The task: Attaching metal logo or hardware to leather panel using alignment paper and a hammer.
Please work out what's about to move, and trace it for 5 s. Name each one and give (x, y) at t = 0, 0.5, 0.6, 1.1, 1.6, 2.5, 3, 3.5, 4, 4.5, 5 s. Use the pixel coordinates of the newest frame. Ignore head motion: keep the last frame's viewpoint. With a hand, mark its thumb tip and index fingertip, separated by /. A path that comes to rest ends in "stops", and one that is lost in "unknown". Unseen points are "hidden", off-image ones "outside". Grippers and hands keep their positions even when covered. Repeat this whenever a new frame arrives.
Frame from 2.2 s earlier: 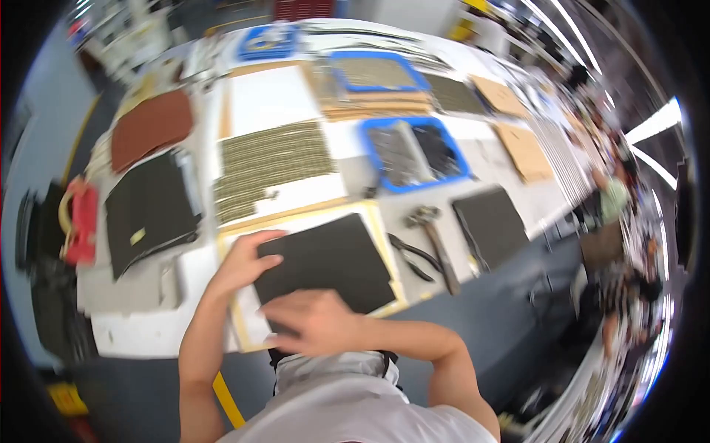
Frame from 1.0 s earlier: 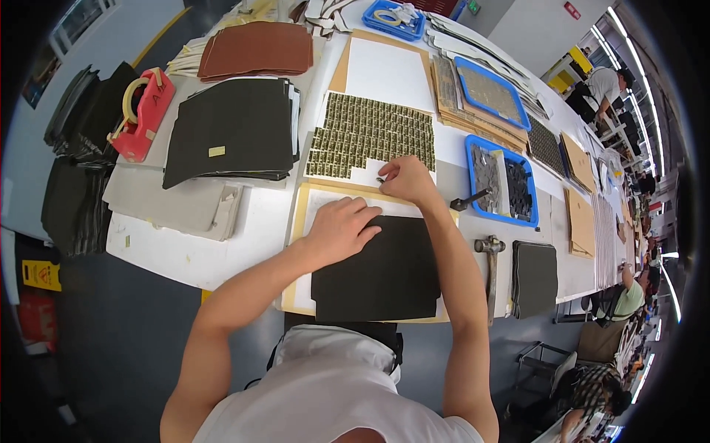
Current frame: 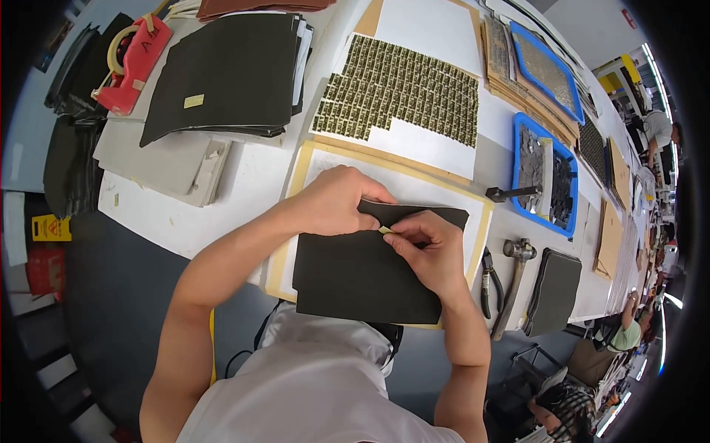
small gold logo plate: (385, 230) (386, 225) (387, 225) (387, 225) (388, 225) (376, 217) (369, 212) (364, 203) (359, 206) hidden hidden
left hand: (374, 229)/(392, 208) (371, 228)/(391, 205) (371, 229)/(391, 205) (368, 228)/(387, 207) (369, 227)/(388, 208) (358, 222)/(371, 203) (335, 201)/(351, 180) (344, 200)/(332, 190) (341, 204)/(331, 193) (351, 209)/(338, 203) (372, 234)/(363, 216)
right hand: (390, 236)/(395, 227) (392, 230)/(397, 223) (392, 231)/(399, 225) (392, 231)/(397, 225) (393, 230)/(400, 225) (377, 224)/(385, 219) (432, 204)/(463, 175) (415, 202)/(423, 192) (409, 208)/(416, 196) (397, 214)/(405, 204) (421, 228)/(429, 214)

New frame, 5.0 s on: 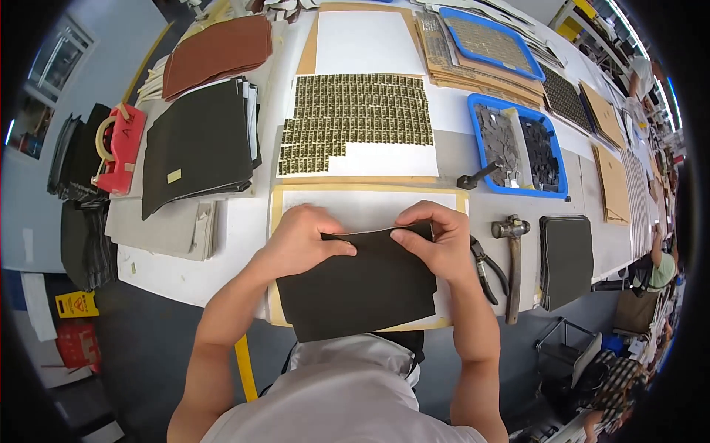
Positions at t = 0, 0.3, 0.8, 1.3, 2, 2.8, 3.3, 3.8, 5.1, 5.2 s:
black leather panel with grey backing: (357, 281) (353, 285) (355, 293) (372, 270) (384, 260) (379, 263) stops
small silver backing plate: hidden hidden hidden hidden hidden hidden hidden (529, 112) (424, 201) (413, 210)
left hand: (353, 254)/(343, 240) (338, 255)/(333, 242) (356, 251)/(355, 236) (312, 233)/(312, 188) (383, 242)/(388, 220) (379, 245)/(385, 217) (360, 223)/(364, 201) (363, 229)/(375, 205) (379, 244)/(378, 220) (378, 244)/(377, 221)
right hand: (393, 237)/(397, 222) (402, 212)/(386, 208) (379, 231)/(350, 209) (426, 258)/(447, 227) (451, 259)/(467, 231) (501, 160)/(501, 156) (484, 144)/(483, 141) (523, 127)/(525, 115) (427, 205)/(429, 197) (417, 212)/(418, 207)

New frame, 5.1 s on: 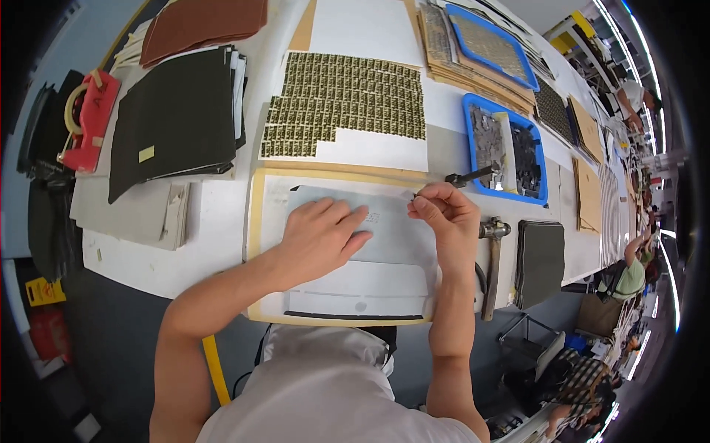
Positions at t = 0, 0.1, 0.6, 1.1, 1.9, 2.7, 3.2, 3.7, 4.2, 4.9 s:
small silver backing plate: (414, 197) (400, 204) (369, 221) (367, 219) stops
left hand: (363, 236)/(364, 212) (361, 236)/(362, 213) (356, 229)/(360, 211) (353, 225)/(360, 211) (354, 221)/(360, 209) stops
right hand: (416, 201)/(418, 193) (404, 207)/(406, 201) (380, 222)/(381, 220) (378, 219)/(379, 216) (376, 217)/(375, 214) (378, 216)/(379, 213) (379, 215)/(381, 211) (374, 214)/(376, 208) (523, 184)/(525, 172) (508, 150)/(508, 145)

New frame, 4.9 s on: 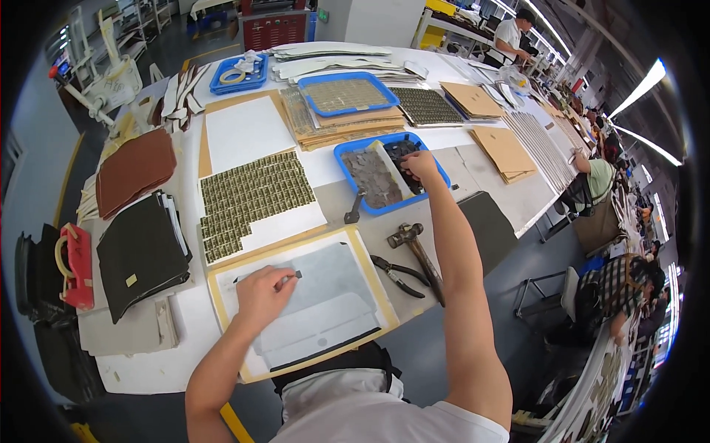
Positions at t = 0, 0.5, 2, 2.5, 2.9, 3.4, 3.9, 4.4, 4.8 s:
small black rectangular patch: hidden (387, 203) (297, 277) (299, 277) (303, 273) hidden hidden hidden hidden
dark metal punch tool: (355, 207) (355, 207) (355, 207) (355, 207) (346, 208) (303, 263) (303, 265) (295, 268) (287, 265)
right hand: (402, 165)/(401, 161) (380, 207)/(379, 199) (306, 279)/(303, 272) (381, 212)/(387, 195) (345, 219)/(347, 215) (303, 273)/(304, 266) (312, 277)/(298, 261) (319, 279)/(293, 248) (318, 275)/(298, 246)

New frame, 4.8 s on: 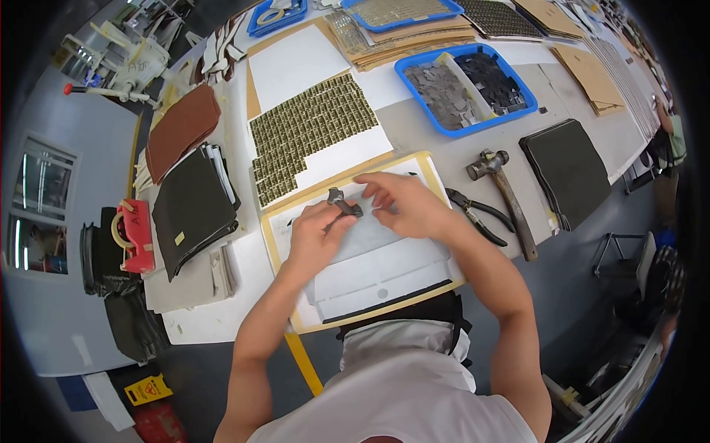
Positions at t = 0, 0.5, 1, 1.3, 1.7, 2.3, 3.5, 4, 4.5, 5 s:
dark metal punch tool: (344, 204) (349, 204) (354, 198) (360, 199) (368, 195) (362, 200) (401, 120) (412, 127) stops
ball-peen hammer: (506, 199) (505, 194) (481, 145) (388, 199) (445, 114) (399, 180) (506, 198) stops
black-handled pliers: (478, 215) (478, 215) (478, 215) (478, 215) (478, 215) (478, 215) (466, 207) (492, 194) (404, 202) (397, 198)
left hand: (353, 222)/(355, 208) (355, 219)/(355, 203) (358, 216)/(355, 208) (364, 215)/(361, 205) (368, 215)/(366, 204) (367, 218)/(366, 207) (409, 136)/(403, 128) (399, 215)/(395, 192) (415, 318)/(405, 260) (415, 311)/(407, 259)
right hand: (385, 213)/(360, 179) (523, 236)/(522, 199) (503, 219)/(495, 199) (447, 231)/(463, 215) (479, 191)/(491, 175) (456, 216)/(474, 199) (475, 235)/(481, 200) (492, 218)/(475, 194) (435, 201)/(423, 192) (421, 194)/(418, 189)

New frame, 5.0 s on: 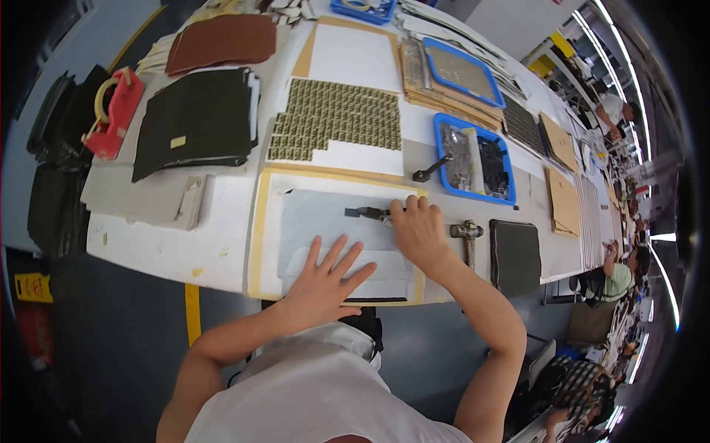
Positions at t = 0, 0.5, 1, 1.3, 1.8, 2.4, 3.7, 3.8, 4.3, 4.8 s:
black leather panel with grey backing: (344, 243) (344, 243) (344, 243) (344, 243) (344, 243) (344, 243) (342, 214) (339, 213) (362, 245) (380, 267)
small gold logo plate: hidden hidden hidden hidden hidden hidden (352, 295) (349, 294) (373, 274) (379, 270)
black-handled pliers: (384, 215) (378, 222) (379, 217) (378, 218) (385, 218) (436, 241) (456, 259) (456, 259) hidden hidden
right hand: (402, 221)/(403, 216) (396, 229)/(396, 223) (400, 228)/(395, 217) (400, 227)/(393, 216) (404, 233)/(402, 221) (440, 254)/(445, 241) (348, 291)/(348, 283) (349, 292)/(347, 283) (377, 291)/(377, 282) (387, 292)/(387, 272)

